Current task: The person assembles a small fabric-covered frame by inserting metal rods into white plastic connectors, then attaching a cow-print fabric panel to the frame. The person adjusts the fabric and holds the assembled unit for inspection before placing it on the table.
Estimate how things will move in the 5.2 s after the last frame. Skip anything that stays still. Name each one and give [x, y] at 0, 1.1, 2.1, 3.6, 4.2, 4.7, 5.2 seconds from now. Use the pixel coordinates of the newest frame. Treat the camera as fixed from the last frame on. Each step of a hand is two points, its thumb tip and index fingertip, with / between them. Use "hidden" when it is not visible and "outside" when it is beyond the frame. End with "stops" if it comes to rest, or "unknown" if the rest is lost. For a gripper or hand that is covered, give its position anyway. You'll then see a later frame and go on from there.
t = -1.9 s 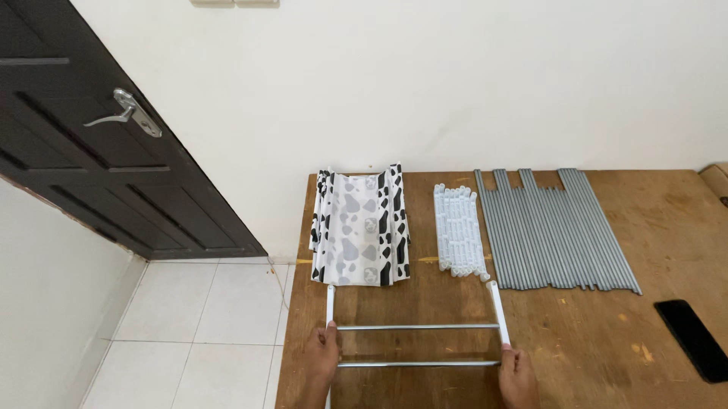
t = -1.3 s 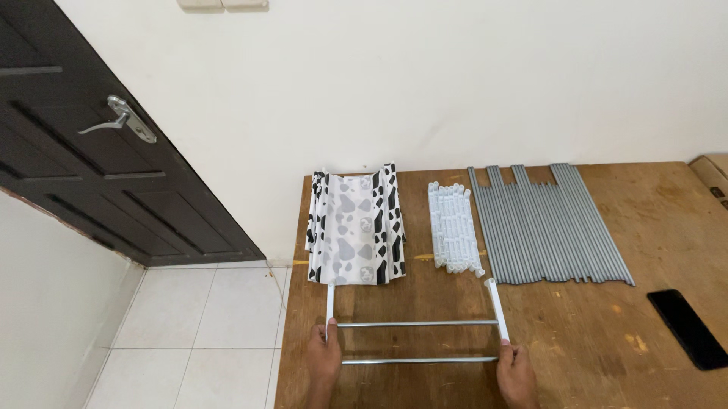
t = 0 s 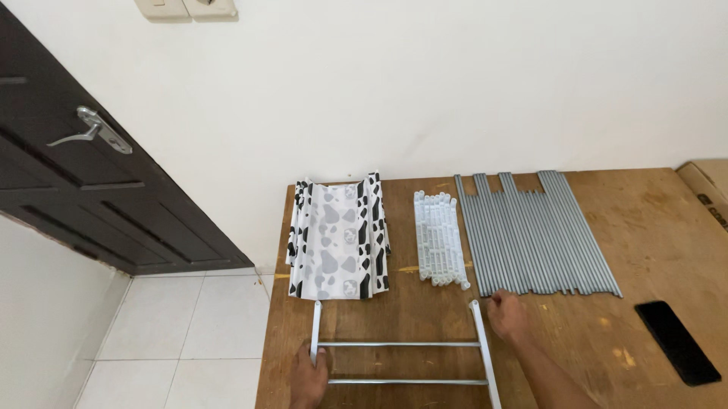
gray metal rod: [470, 235] [470, 233] [477, 230] [375, 278] [401, 298] [400, 300] [401, 304]
gray metal rod: [474, 236] [473, 232] [485, 227] [383, 278] [401, 290] [400, 292] [402, 296]
left hand: [321, 350]/[309, 344] [307, 299]/[285, 295] [340, 256]/[346, 254] [338, 259]/[356, 260] [339, 251]/[354, 253] stops
right hand: [491, 300]/[493, 297] [475, 290]/[488, 294] [500, 274]/[492, 280] [407, 319]/[406, 328] [445, 342]/[442, 340] [443, 343]/[440, 337] [434, 340]/[438, 341]

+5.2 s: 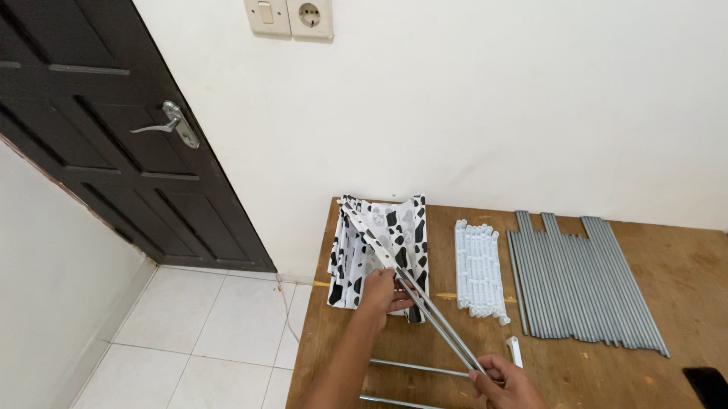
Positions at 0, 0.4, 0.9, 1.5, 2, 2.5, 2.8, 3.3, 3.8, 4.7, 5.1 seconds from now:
cow-print fabric panel: [388, 257] [391, 257] [390, 259] [392, 261] [399, 262] [390, 265] [390, 264] [388, 260] [391, 266] [394, 264] [413, 265]
gray metal rod: [440, 329] [436, 329] [440, 343] [457, 368] [439, 338] [438, 334] [442, 346] [423, 316] [408, 290] [397, 271] [400, 254]
gray metal rod: [442, 322] [439, 321] [442, 335] [459, 361] [441, 327] [440, 333] [437, 327] [433, 320] [434, 321] [434, 316] [466, 325]
left hand: [392, 270]/[399, 276] [402, 273]/[403, 279] [392, 263]/[390, 272] [409, 274]/[407, 282] [420, 288]/[419, 294] [402, 276]/[401, 281] [404, 275]/[404, 281] [403, 273]/[406, 280] [410, 281]/[412, 290] [410, 281]/[410, 290] [409, 264]/[414, 268]
right hand: [472, 372]/[475, 373] [454, 359]/[452, 367] [449, 362]/[451, 368] [448, 354]/[448, 359] [432, 318]/[428, 327] [429, 331]/[428, 340] [427, 317]/[422, 331] [423, 316]/[423, 322] [429, 326]/[430, 332] [429, 328]/[427, 332] [456, 318]/[445, 333]

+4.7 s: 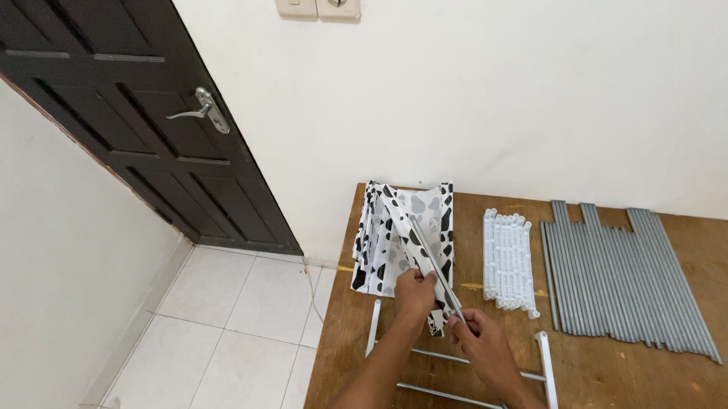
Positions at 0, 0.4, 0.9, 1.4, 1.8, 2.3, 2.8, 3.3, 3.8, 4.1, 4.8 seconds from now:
cow-print fabric panel: [416, 254] [436, 256] [428, 225] [416, 256] [401, 253] [404, 251] [395, 250] [391, 256] [391, 259] [392, 259] [382, 256]
gray metal rod: [420, 261] [423, 244] [403, 233] [392, 289] [402, 280] [397, 285] [398, 282] [391, 289] stops
gray metal rod: [457, 309] [491, 319] [490, 287] [471, 237] [439, 251] [460, 257] [507, 253] [528, 285] [536, 287] [541, 289] [562, 282]
left hand: [433, 272]/[433, 281] [432, 255]/[438, 259] [417, 258]/[423, 252] [412, 313]/[411, 316] [417, 273]/[397, 244] [446, 282]/[446, 247] [422, 251]/[432, 247] [403, 233]/[416, 232] [401, 235]/[414, 233] [403, 237]/[416, 235] [415, 248]/[421, 239]
right hand: [452, 321]/[450, 325] [480, 312]/[468, 327] [474, 281]/[467, 287] [479, 259]/[482, 265] [461, 271]/[459, 268] [465, 274]/[470, 283] [515, 276]/[512, 272] [527, 286]/[530, 304] [531, 287]/[536, 305] [530, 287]/[536, 309] [535, 281]/[543, 277]

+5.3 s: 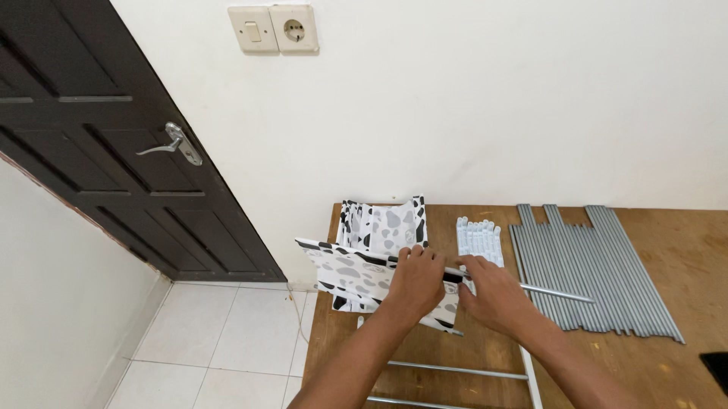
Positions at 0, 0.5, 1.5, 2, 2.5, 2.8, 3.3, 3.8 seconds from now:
cow-print fabric panel: [380, 284] [378, 281] [372, 284] [377, 283] [389, 285] [365, 282] [426, 285] [438, 349]
gray metal rod: [388, 310] [389, 304] [387, 306] [390, 309] [395, 306] [362, 290] [401, 289] [436, 400]
gray metal rod: [477, 278] [419, 263] [378, 263] [377, 260] [383, 267] [360, 271] [455, 289] [451, 294]
left hand: [434, 278]/[436, 266] [434, 271]/[437, 261] [430, 268]/[434, 264] [433, 272]/[436, 268] [375, 248]/[357, 264] [356, 264]/[346, 259] [414, 293]/[407, 269] [430, 398]/[431, 401]
right hand: [460, 285]/[460, 261] [483, 271]/[478, 263] [472, 265]/[473, 271] [456, 271]/[456, 259] [444, 290]/[441, 282] [431, 281]/[421, 284] [455, 289]/[439, 299] [480, 304]/[476, 301]

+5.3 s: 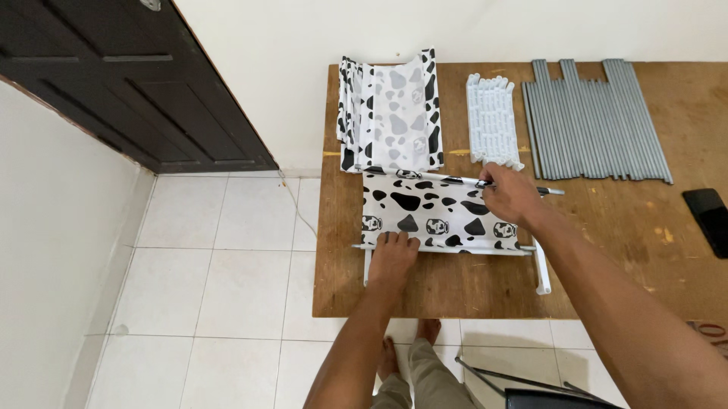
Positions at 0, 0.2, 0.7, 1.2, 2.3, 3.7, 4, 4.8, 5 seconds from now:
frame of white plastic connectors and metal crossbars: [452, 231] [452, 231] [452, 231] [456, 235] [491, 169] [534, 139] [532, 142] stops
cow-print fabric panel: [441, 212] [447, 211] [465, 238] [461, 239] [487, 167] [527, 136] [524, 138] [518, 141] [518, 140]
gray metal rod: [441, 250] [447, 254] [462, 283] [458, 286] [481, 219] [506, 203] [504, 206] stops
gray metal rod: [464, 181] [468, 176] [483, 193] [479, 196] [539, 117] [576, 64] [570, 67] [565, 70] [563, 70]
left hand: [404, 258]/[410, 241] [412, 264]/[415, 251] [431, 276]/[426, 266] [379, 207]/[362, 204] [345, 114]/[359, 114] [314, 62]/[347, 90] [312, 68]/[345, 92] [312, 75]/[342, 101] [313, 73]/[343, 101]
right hand: [488, 191]/[485, 180] [496, 187]/[493, 176] [502, 200]/[501, 194] [502, 200]/[500, 197] [558, 124]/[571, 122] [594, 77]/[605, 72] [584, 83]/[597, 76] [580, 89]/[590, 80] [576, 89]/[588, 82]

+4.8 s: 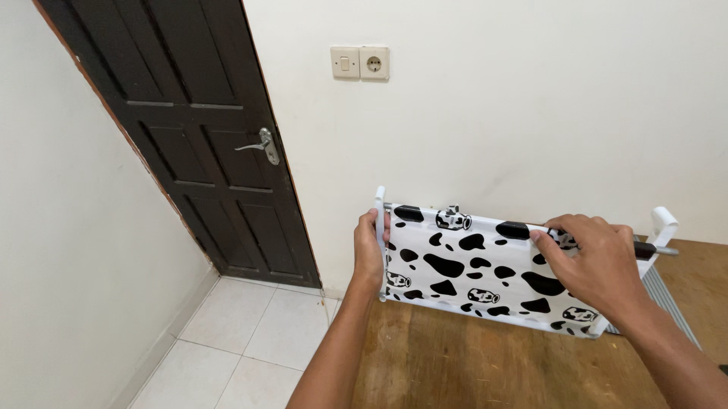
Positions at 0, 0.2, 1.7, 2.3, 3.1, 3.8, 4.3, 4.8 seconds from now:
frame of white plastic connectors and metal crossbars: [500, 269] [501, 269] [488, 269] [466, 257] [452, 260] [449, 274] stops
cow-print fabric panel: [498, 268] [499, 268] [486, 268] [464, 257] [451, 260] [447, 273] stops
gray metal rod: [488, 316] [488, 317] [474, 309] [448, 291] [444, 299] [442, 315] [446, 316] [446, 309]
gray metal rod: [528, 229] [527, 229] [506, 235] [475, 220] [458, 221] [453, 233] [456, 225] [459, 229]
left hand: [371, 210]/[386, 227] [372, 209]/[387, 227] [388, 201]/[399, 220] [370, 202]/[381, 221] [352, 211]/[356, 239] [347, 212]/[353, 238] [347, 213]/[353, 240] [351, 216]/[356, 243]
right hand: [535, 241]/[548, 238] [534, 241]/[548, 239] [519, 245]/[529, 236] [612, 206]/[590, 203] [584, 213]/[579, 209] [588, 234]/[566, 235] [587, 217]/[570, 229] [587, 225]/[581, 232]

